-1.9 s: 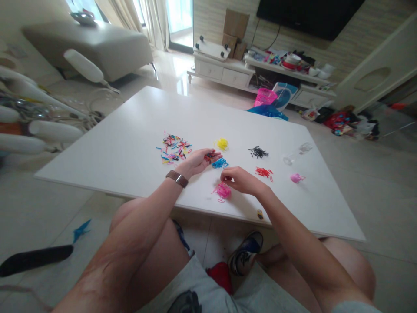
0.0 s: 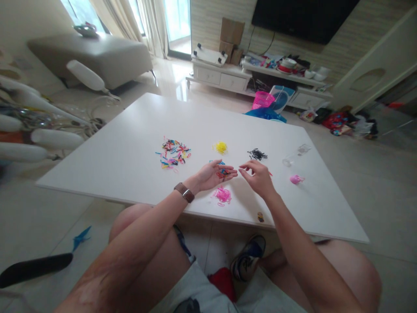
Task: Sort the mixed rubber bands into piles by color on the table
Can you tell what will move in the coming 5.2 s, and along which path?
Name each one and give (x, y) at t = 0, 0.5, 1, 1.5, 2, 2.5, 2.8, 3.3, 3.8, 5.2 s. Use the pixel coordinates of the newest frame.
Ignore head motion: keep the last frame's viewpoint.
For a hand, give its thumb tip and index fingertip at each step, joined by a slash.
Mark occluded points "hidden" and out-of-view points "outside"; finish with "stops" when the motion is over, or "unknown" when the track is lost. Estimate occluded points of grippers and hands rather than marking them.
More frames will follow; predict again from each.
blue rubber band: hidden (224, 169) (230, 159) hidden hidden hidden hidden hidden hidden hidden
left hand: (222, 161)/(232, 167) (225, 164)/(229, 168) (222, 165)/(230, 168) (220, 164)/(227, 164) (223, 168)/(228, 165) (223, 175)/(231, 167) (223, 175)/(231, 166) (221, 168)/(228, 163) (223, 169)/(227, 165) (231, 189)/(234, 182)
right hand: (242, 169)/(241, 170) (229, 172)/(225, 174) (231, 160)/(231, 161) (226, 172)/(226, 172) (229, 174)/(226, 174) (228, 173)/(227, 174) (231, 172)/(230, 175) (259, 155)/(259, 155) (224, 171)/(220, 170) (230, 181)/(231, 184)

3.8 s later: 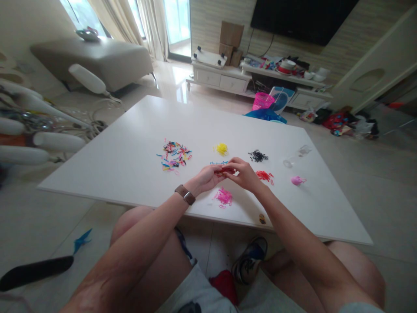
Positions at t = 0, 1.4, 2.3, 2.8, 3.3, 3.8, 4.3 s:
bunch of mixed rubber bands: (220, 172) (227, 181) (225, 179) (221, 173) (221, 174) (222, 174) hidden
red rubber band: hidden (231, 179) (253, 165) (259, 174) hidden hidden hidden
left hand: (224, 170)/(228, 167) (232, 191)/(235, 184) (229, 182)/(235, 176) (222, 166)/(229, 167) (223, 164)/(230, 168) (222, 161)/(233, 167) (222, 159)/(228, 168)
right hand: (225, 173)/(221, 171) (231, 183)/(232, 185) (256, 171)/(254, 171) (260, 168)/(258, 170) (221, 175)/(219, 177) (265, 170)/(265, 172) (222, 172)/(219, 175)

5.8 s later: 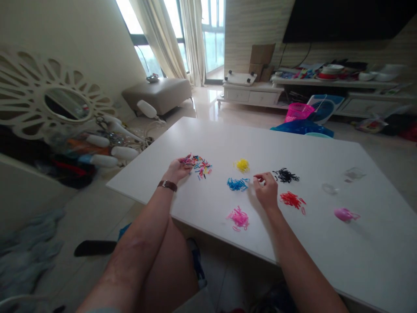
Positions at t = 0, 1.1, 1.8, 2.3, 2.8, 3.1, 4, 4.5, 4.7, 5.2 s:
bunch of mixed rubber bands: (188, 162) (221, 178) (232, 189) (232, 192) (231, 193) (233, 197) (234, 199) (235, 200) (232, 197) (229, 190)
pink rubber band: hidden hidden hidden (250, 195) (245, 214) hidden hidden hidden hidden hidden
left hand: (189, 160)/(190, 156) (223, 172)/(232, 169) (236, 183)/(238, 183) (237, 186)/(249, 187) (237, 188)/(248, 190) (240, 191)/(249, 194) (242, 191)/(245, 193) (241, 193)/(244, 195) (239, 190)/(246, 192) (234, 184)/(245, 184)
right hand: (256, 178)/(254, 178) (251, 181)/(249, 181) (239, 188)/(237, 189) (254, 196)/(254, 198) (247, 214)/(246, 214) (248, 208)/(245, 207) (242, 197)/(239, 197) (246, 199)/(244, 200) (251, 199)/(251, 201) (248, 227)/(251, 221)

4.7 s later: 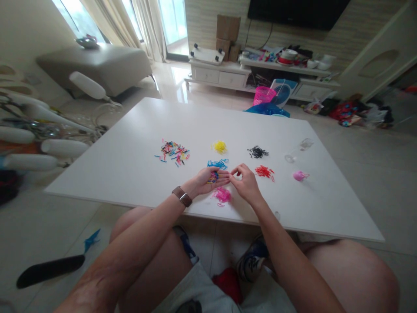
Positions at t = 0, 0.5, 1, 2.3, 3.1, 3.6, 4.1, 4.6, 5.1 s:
bunch of mixed rubber bands: (213, 177) (210, 171) (212, 174) (215, 179) (220, 177) (219, 178) (218, 174) (219, 174) (204, 163)
pink rubber band: hidden hidden hidden hidden (229, 172) (235, 167) (230, 188) hidden hidden
left hand: (219, 170)/(226, 171) (214, 165)/(224, 164) (217, 165)/(227, 167) (222, 168)/(225, 171) (225, 172)/(227, 171) (225, 172)/(226, 171) (224, 171)/(225, 170) (224, 170)/(226, 170) (204, 155)/(211, 154)
right hand: (231, 176)/(231, 178) (231, 201)/(232, 195) (230, 188)/(230, 183) (217, 177)/(216, 180) (232, 171)/(231, 173) (239, 169)/(238, 171) (233, 189)/(230, 192) (229, 172)/(226, 170) (222, 145)/(222, 146)

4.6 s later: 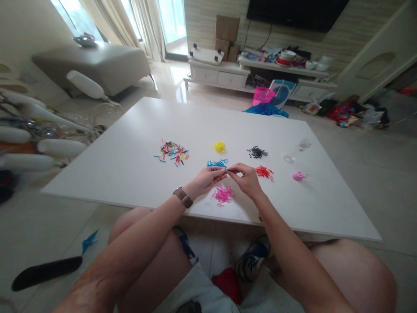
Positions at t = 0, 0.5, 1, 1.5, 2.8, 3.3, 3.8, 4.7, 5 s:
bunch of mixed rubber bands: (219, 175) (204, 163) (202, 161) (208, 164) (210, 167) (209, 165) hidden hidden hidden
left hand: (224, 170)/(226, 170) (204, 156)/(211, 154) (197, 150)/(210, 150) (204, 152)/(214, 155) (209, 157)/(221, 157) (203, 152)/(217, 152) (202, 150)/(217, 153) (200, 148)/(208, 149) (208, 160)/(212, 158)
right hand: (229, 172)/(226, 170) (222, 145)/(222, 146) (220, 157)/(219, 158) (212, 162)/(209, 162) (231, 148)/(231, 149) (237, 155)/(237, 155) (207, 166)/(205, 166) (216, 155)/(214, 156) (220, 150)/(222, 145)

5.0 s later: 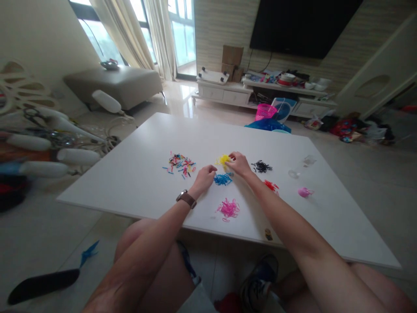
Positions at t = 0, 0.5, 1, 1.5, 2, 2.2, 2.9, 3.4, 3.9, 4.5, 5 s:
left hand: (214, 173)/(218, 171) (193, 165)/(194, 162) (187, 167)/(185, 163) (185, 164)/(186, 165) (197, 160)/(195, 160) (228, 174)/(230, 174) (198, 156)/(200, 156) (182, 172)/(181, 172) (185, 174)/(185, 173) (185, 169)/(182, 171) (184, 172)/(184, 169)
right hand: (226, 163)/(227, 158) (235, 162)/(234, 159) (246, 172)/(245, 170) (245, 172)/(244, 170) (247, 172)/(246, 171) (275, 172)/(274, 171) (258, 176)/(255, 176) (196, 170)/(193, 169) (215, 168)/(212, 171) (276, 186)/(278, 187) (282, 187)/(283, 189)

